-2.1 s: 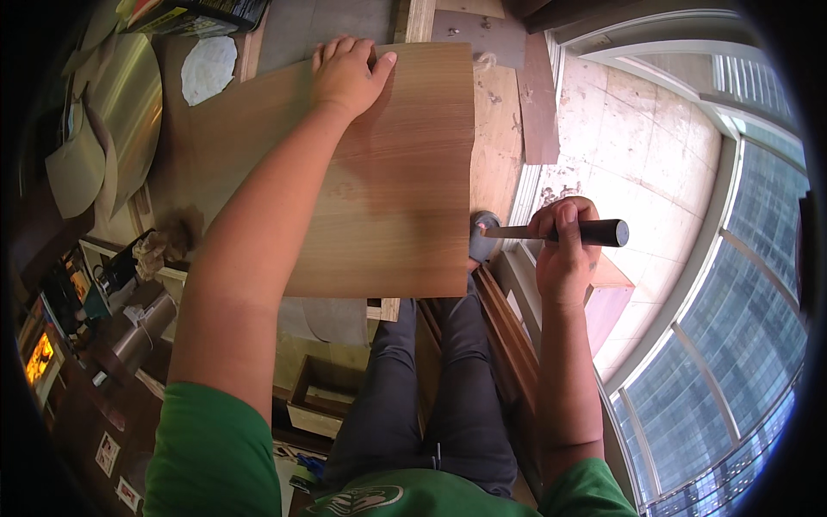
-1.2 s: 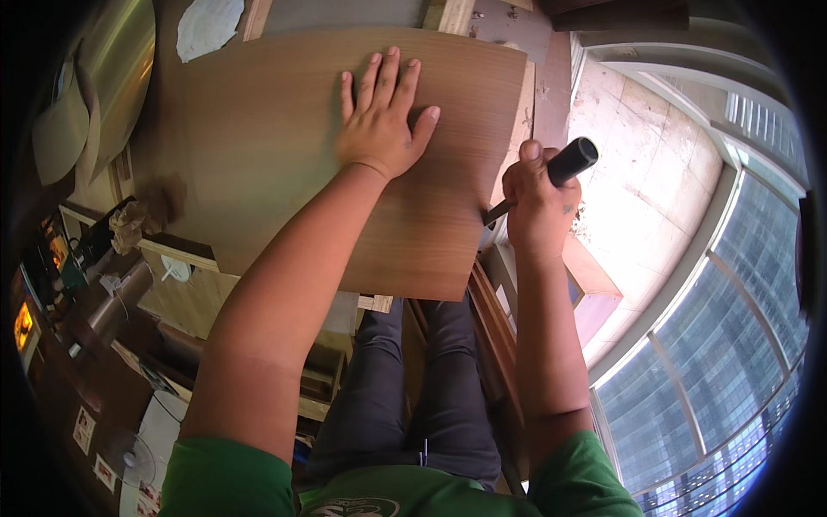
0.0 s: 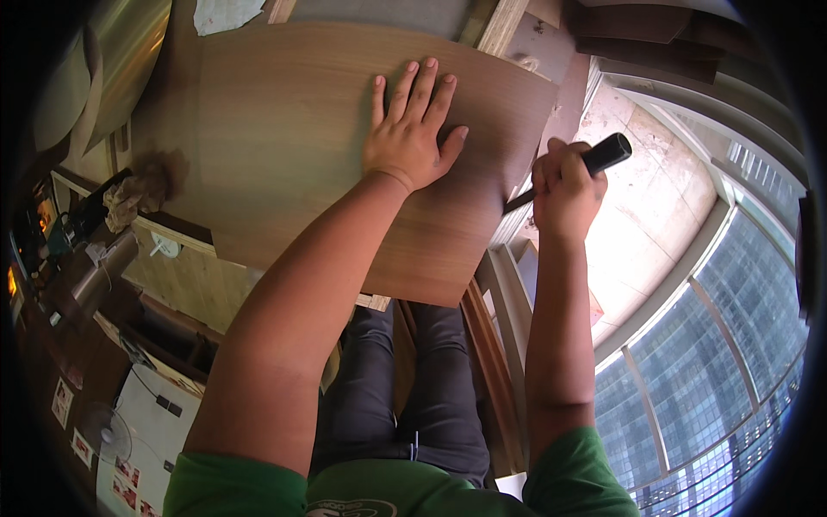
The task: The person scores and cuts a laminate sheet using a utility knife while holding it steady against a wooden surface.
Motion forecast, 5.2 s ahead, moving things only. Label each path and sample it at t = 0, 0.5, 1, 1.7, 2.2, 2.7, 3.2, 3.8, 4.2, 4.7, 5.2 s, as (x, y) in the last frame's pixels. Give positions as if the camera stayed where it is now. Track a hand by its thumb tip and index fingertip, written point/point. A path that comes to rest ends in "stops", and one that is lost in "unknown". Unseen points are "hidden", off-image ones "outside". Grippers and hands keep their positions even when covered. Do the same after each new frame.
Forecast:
metal file with black handle: (566, 177) (579, 178) (573, 202) (577, 160) (572, 165) (572, 147) (575, 142) (568, 126) (574, 150) (593, 125) (588, 115)
right hand: (554, 146)/(563, 162) (576, 147)/(585, 166) (580, 182)/(569, 187) (585, 115)/(584, 140) (564, 137)/(564, 151) (598, 111)/(574, 119) (571, 89)/(576, 111) (555, 88)/(565, 107) (575, 107)/(571, 122) (595, 70)/(594, 100) (582, 62)/(588, 89)

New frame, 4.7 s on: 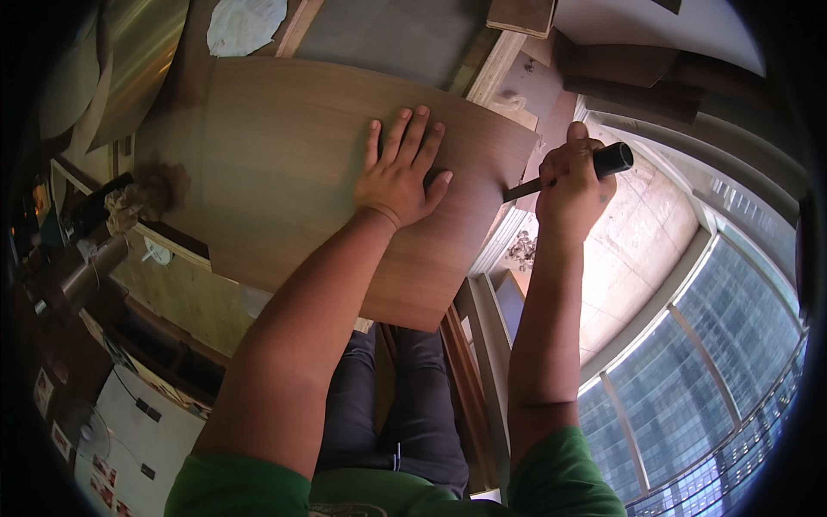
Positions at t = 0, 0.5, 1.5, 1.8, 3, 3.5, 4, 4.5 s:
metal file with black handle: (566, 174) (564, 164) (572, 138) (576, 122) (559, 161) (537, 158) (577, 137) (564, 237)
left hand: (445, 173)/(438, 125) (444, 172)/(437, 124) (445, 172)/(439, 124) (449, 171)/(444, 124) (441, 172)/(439, 124) (439, 172)/(436, 122) (436, 171)/(435, 122) (428, 166)/(427, 118)
right hand: (573, 124)/(570, 151) (562, 115)/(565, 140) (566, 100)/(572, 113) (565, 83)/(574, 92) (537, 116)/(540, 98) (527, 118)/(522, 103) (588, 97)/(594, 93) (596, 274)/(569, 227)

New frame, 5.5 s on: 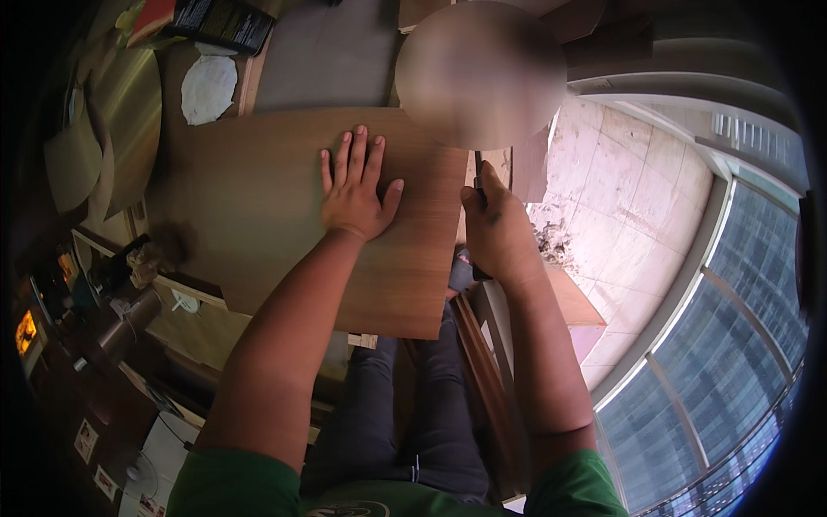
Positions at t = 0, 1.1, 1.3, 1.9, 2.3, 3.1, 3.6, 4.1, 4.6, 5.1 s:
metal file with black handle: (479, 207) (488, 223) (479, 231) (475, 253) (477, 251) (473, 267) (473, 286) (459, 302) (452, 324) (445, 349)
right hand: (472, 194)/(488, 168) (479, 221)/(481, 209) (472, 213)/(478, 202) (476, 251)/(462, 276) (472, 244)/(467, 269) (466, 259)/(463, 283) (462, 287)/(459, 309) (453, 290)/(448, 305) (444, 319)/(442, 337) (440, 344)/(437, 361)

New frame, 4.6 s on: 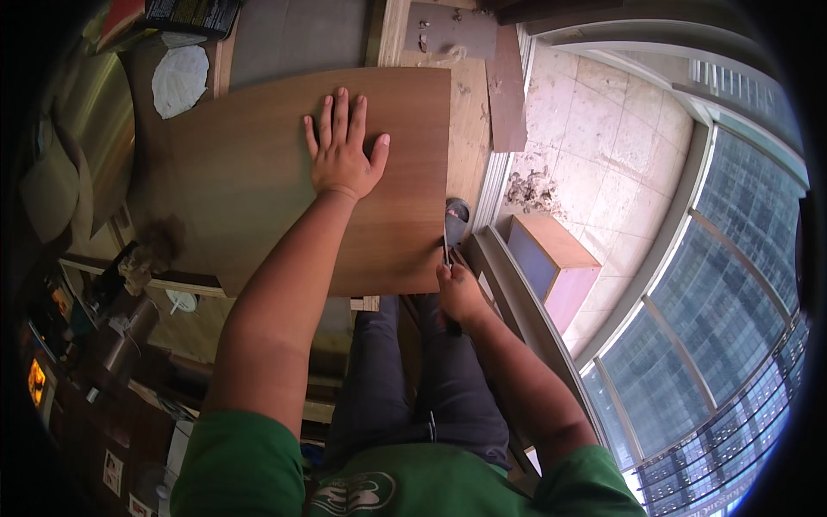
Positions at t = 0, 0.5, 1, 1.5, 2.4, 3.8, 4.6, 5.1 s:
wood-grain laminated panel: (316, 183) (318, 182) (318, 182) (299, 193) (308, 211) (332, 189) (315, 190) (311, 189)
metal file with black handle: (448, 274) (446, 301) (452, 303) (517, 185) (499, 145) (402, 330) (448, 256) (447, 188)
right hand: (440, 270)/(441, 290) (440, 296)/(440, 315) (445, 308)/(443, 323) (487, 207)/(483, 198) (465, 136)/(458, 139) (399, 308)/(393, 310) (447, 240)/(441, 239) (419, 187)/(419, 189)

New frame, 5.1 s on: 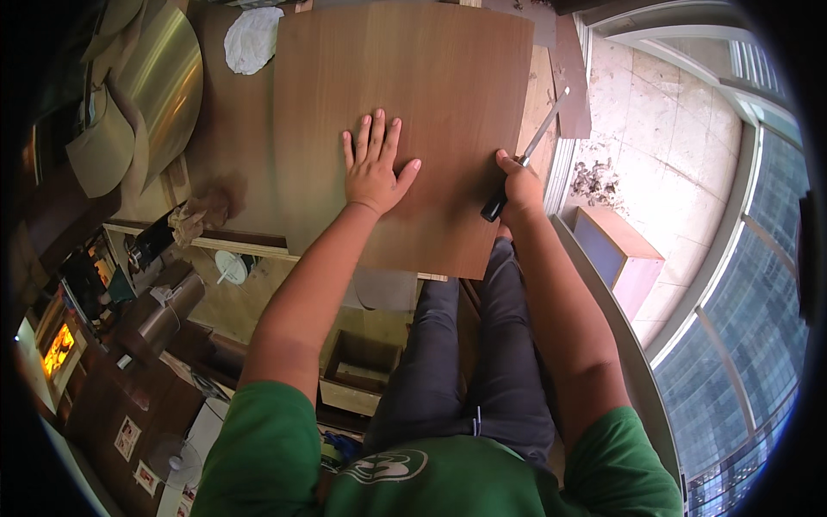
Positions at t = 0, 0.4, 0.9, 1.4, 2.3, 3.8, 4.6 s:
wood-grain laminated panel: (394, 136) (397, 125) (400, 123) (401, 119) hidden hidden (403, 120)
metal file with black handle: (527, 155) (528, 144) (546, 171) (509, 256) (500, 257) (493, 268) (487, 280)
left hand: (414, 161)/(395, 118) (426, 162)/(424, 123) (483, 153)/(471, 104) (483, 156)/(470, 105) unknown
right hand: (501, 151)/(499, 155) (500, 145)/(499, 150) (518, 179)/(521, 188) (502, 283)/(485, 291) (494, 269)/(487, 293) (490, 266)/(482, 289) (483, 284)/(476, 304)

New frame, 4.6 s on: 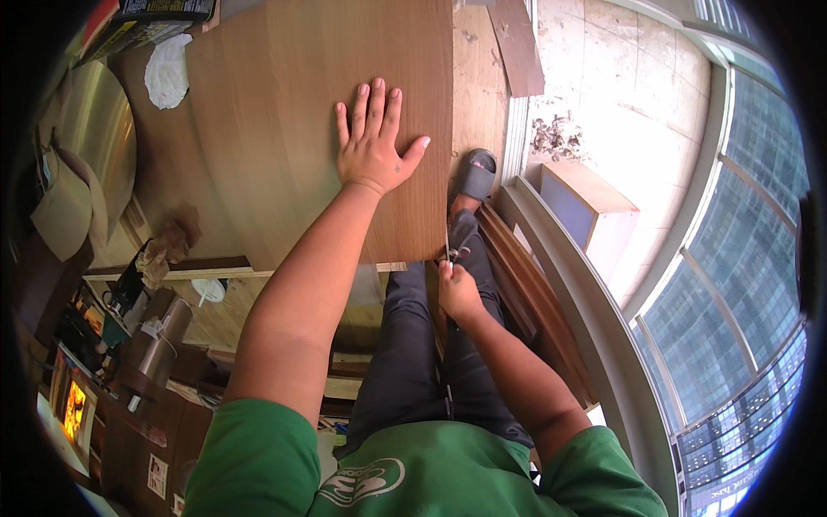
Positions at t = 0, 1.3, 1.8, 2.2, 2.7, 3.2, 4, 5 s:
metal file with black handle: (448, 261) (447, 261) (445, 295) (493, 235) (497, 207) (455, 147) (455, 160) (474, 180)
right hand: (444, 267)/(443, 287) (442, 263)/(444, 284) (440, 286)/(441, 304) (502, 253)/(485, 237) (491, 234)/(490, 210) (446, 154)/(442, 172) (441, 142)/(449, 162) (458, 187)/(462, 210)

